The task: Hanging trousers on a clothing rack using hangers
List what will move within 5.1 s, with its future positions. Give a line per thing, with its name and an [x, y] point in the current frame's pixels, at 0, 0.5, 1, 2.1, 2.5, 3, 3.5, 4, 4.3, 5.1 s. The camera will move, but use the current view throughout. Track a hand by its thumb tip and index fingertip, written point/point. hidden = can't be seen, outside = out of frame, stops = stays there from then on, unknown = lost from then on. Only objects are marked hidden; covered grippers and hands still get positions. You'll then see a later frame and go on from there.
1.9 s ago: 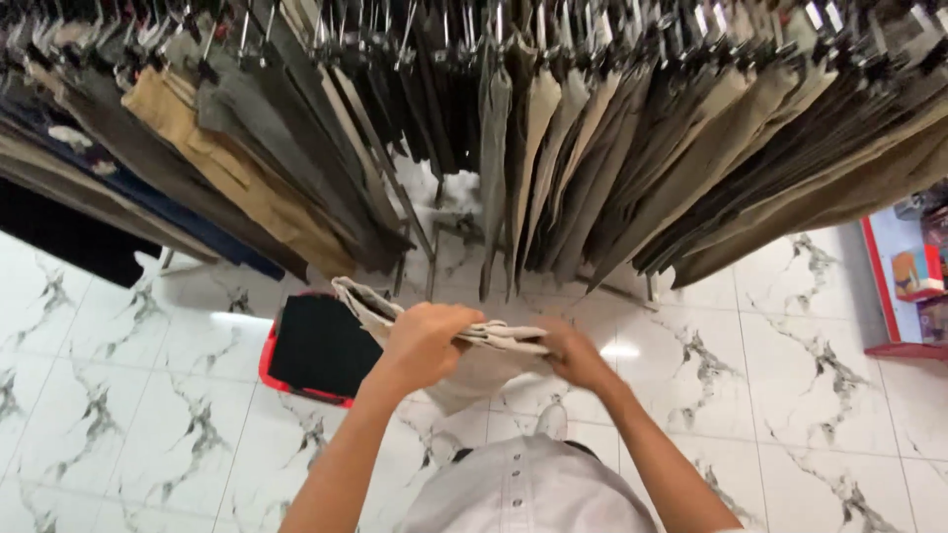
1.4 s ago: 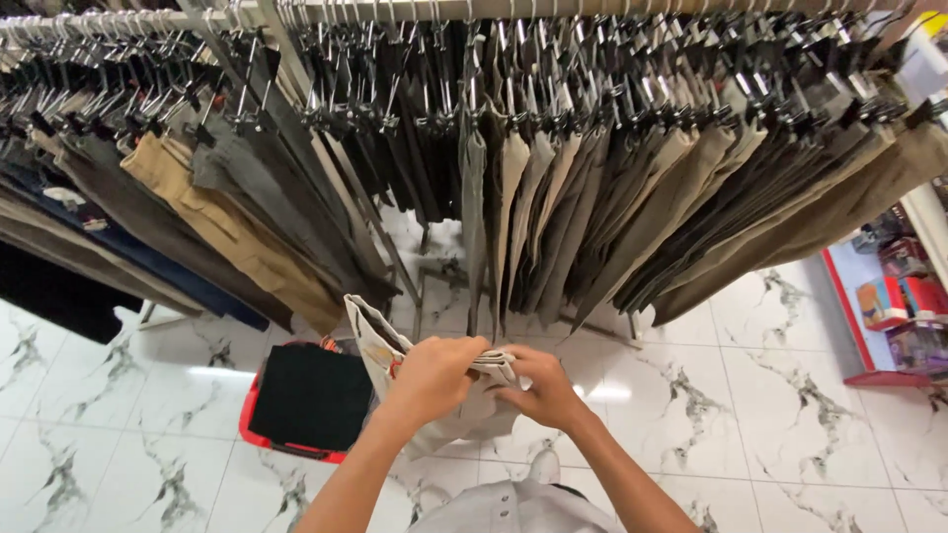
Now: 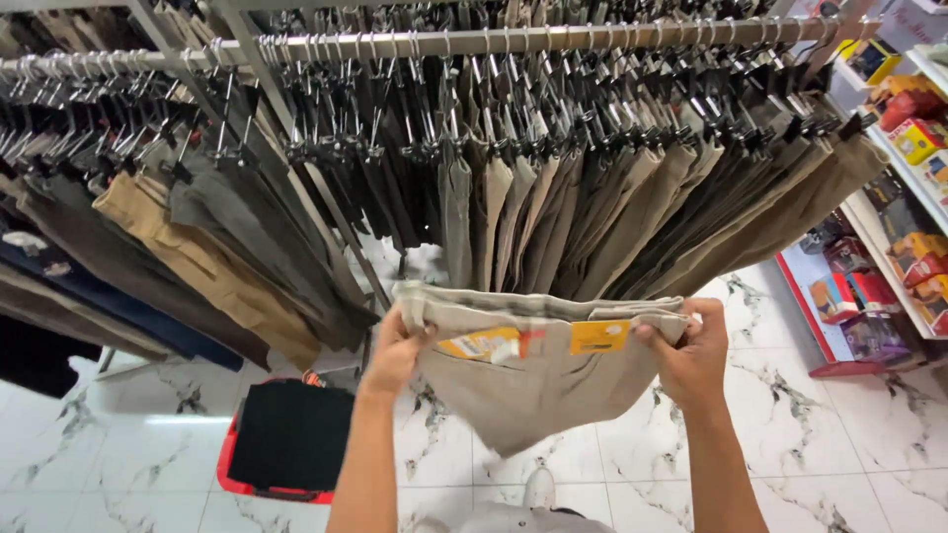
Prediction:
light beige trousers with yellow tag: [536, 370] [482, 346] [458, 350] [400, 283] [342, 253] [345, 245] [351, 248] [352, 248] [355, 252] [376, 290]
metal hanger with black clips: hidden hidden hidden [429, 112] [429, 112] [423, 111] [408, 112] [439, 110] [445, 124] [451, 231]
left hand: [444, 328]/[437, 304] [374, 298]/[368, 284] [315, 354]/[348, 346] [408, 262]/[400, 231] [397, 230]/[397, 222] [403, 230]/[400, 225] [407, 225]/[407, 222] [401, 225]/[409, 216] [407, 243]/[416, 232] [429, 299]/[433, 290]
right hand: [634, 330]/[666, 315] [593, 238]/[587, 280] [560, 247]/[561, 287] [435, 232]/[441, 256] [406, 164]/[432, 154] [398, 133]/[425, 122] [397, 137]/[405, 113] [440, 131]/[435, 119] [454, 131]/[443, 127] [520, 199]/[482, 239]

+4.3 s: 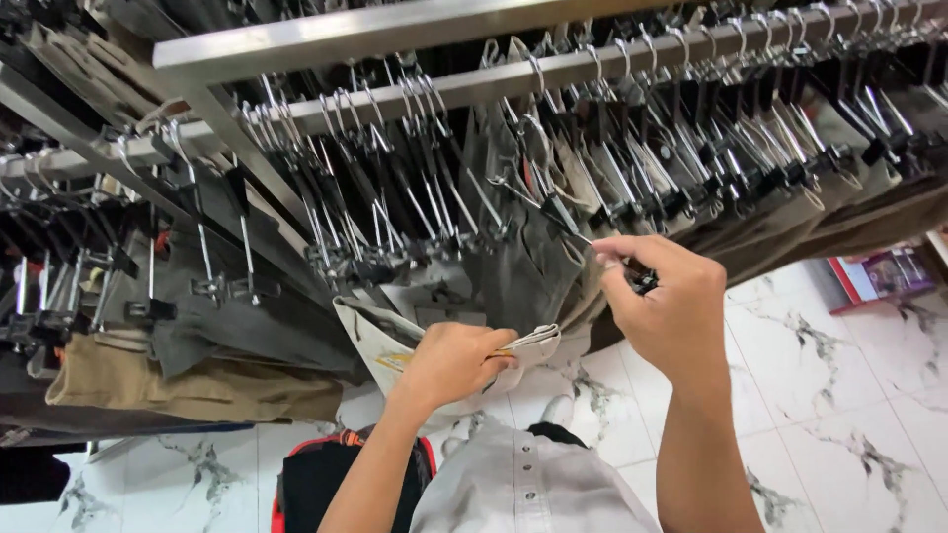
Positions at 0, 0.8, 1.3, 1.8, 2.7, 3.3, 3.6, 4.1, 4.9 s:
light beige trousers with yellow tag: [444, 388] [496, 449] outside outside outside [700, 514] [698, 519] outside outside
metal hanger with black clips: [560, 216] [578, 353] [696, 457] [707, 440] [616, 419] [585, 425] [581, 442] [597, 457] [598, 468]
left hand: [510, 363]/[514, 342] [569, 448]/[569, 433] [708, 518]/[700, 501] outside/[764, 503] [708, 437]/[733, 425] [647, 444]/[688, 424] [659, 448]/[679, 428] [703, 462]/[679, 410] [628, 409]/[669, 451]
right hand: [612, 258]/[594, 253] [723, 346]/[646, 380] [771, 456]/[736, 494] [819, 482]/[757, 490] [758, 444]/[744, 462] [737, 433]/[719, 411] [684, 447]/[693, 418] [691, 447]/[695, 431] [678, 483]/[666, 446]

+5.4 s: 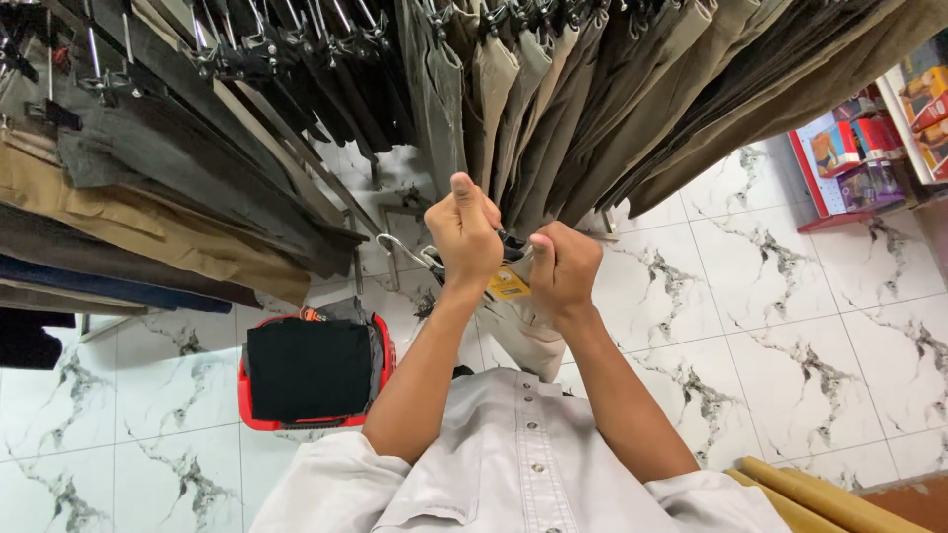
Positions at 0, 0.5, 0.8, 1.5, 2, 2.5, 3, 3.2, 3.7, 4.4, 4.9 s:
light beige trousers with yellow tag: [521, 318] [529, 313] [532, 313] [536, 319] [534, 313] [538, 326] [538, 326] [539, 314] [560, 284] [566, 263] [570, 255]
metal hanger with black clips: [449, 264] [449, 255] [456, 252] [467, 252] [470, 250] [471, 252] [462, 253] [469, 253] [529, 238] [600, 205] [610, 193]
left hand: [450, 174]/[495, 232] [477, 188]/[508, 238] [475, 185]/[509, 223] [453, 184]/[513, 230] [462, 181]/[508, 232] [481, 167]/[519, 230] [476, 166]/[516, 224] [487, 157]/[524, 211] [444, 210]/[468, 209] [465, 211]/[477, 188] [488, 201]/[486, 183]
right hand: [538, 236]/[533, 253] [528, 237]/[536, 248] [514, 236]/[536, 244] [515, 232]/[538, 249] [531, 234]/[537, 252] [550, 233]/[540, 235] [524, 236]/[524, 224] [519, 216]/[523, 217] [692, 165]/[658, 181] [768, 186]/[719, 210] [760, 197]/[712, 218]

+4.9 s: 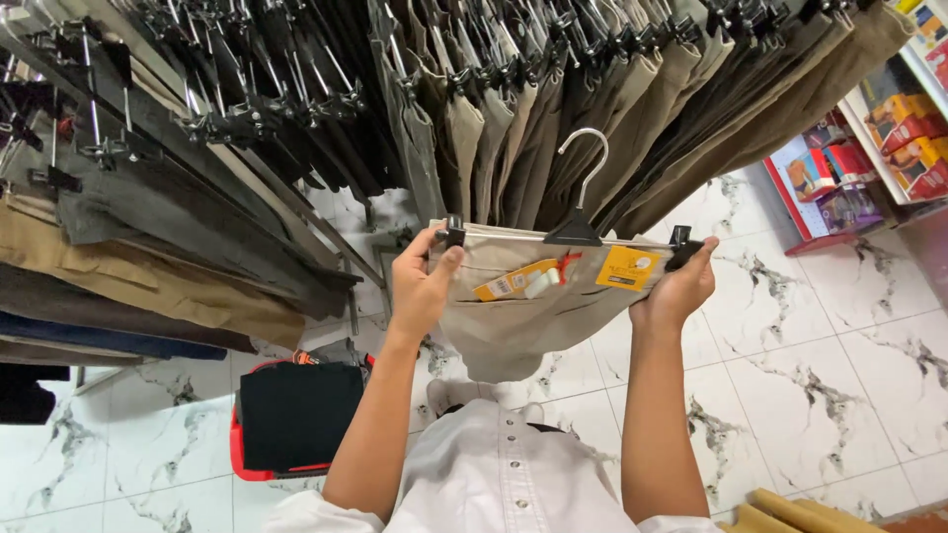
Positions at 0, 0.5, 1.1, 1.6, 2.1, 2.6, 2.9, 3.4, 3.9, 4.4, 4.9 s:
light beige trousers with yellow tag: [541, 293] [514, 283] [478, 310] [477, 328] [483, 308] [480, 312] [476, 317] [476, 325] [469, 316] [485, 295] [520, 272]
metal hanger with black clips: [573, 234] [591, 247] [567, 257] [563, 263] [561, 268] [553, 274] [550, 280] [540, 289] [528, 277] [529, 237] [568, 228]
left hand: [460, 246]/[459, 229] [486, 253]/[487, 248] [459, 280]/[454, 265] [449, 281]/[452, 285] [459, 286]/[466, 293] [458, 294]/[459, 299] [458, 294]/[459, 303] [461, 295]/[474, 307] [416, 272]/[417, 284] [402, 248]/[396, 226] [448, 220]/[455, 225]
right hand: [713, 232]/[672, 253] [545, 265]/[541, 228] [466, 237]/[480, 237] [466, 247]/[474, 255] [484, 251]/[490, 260] [524, 223]/[499, 273] [520, 227]/[496, 276] [510, 236]/[485, 281] [524, 281]/[533, 258] [517, 239]/[522, 236] [557, 226]/[560, 223]

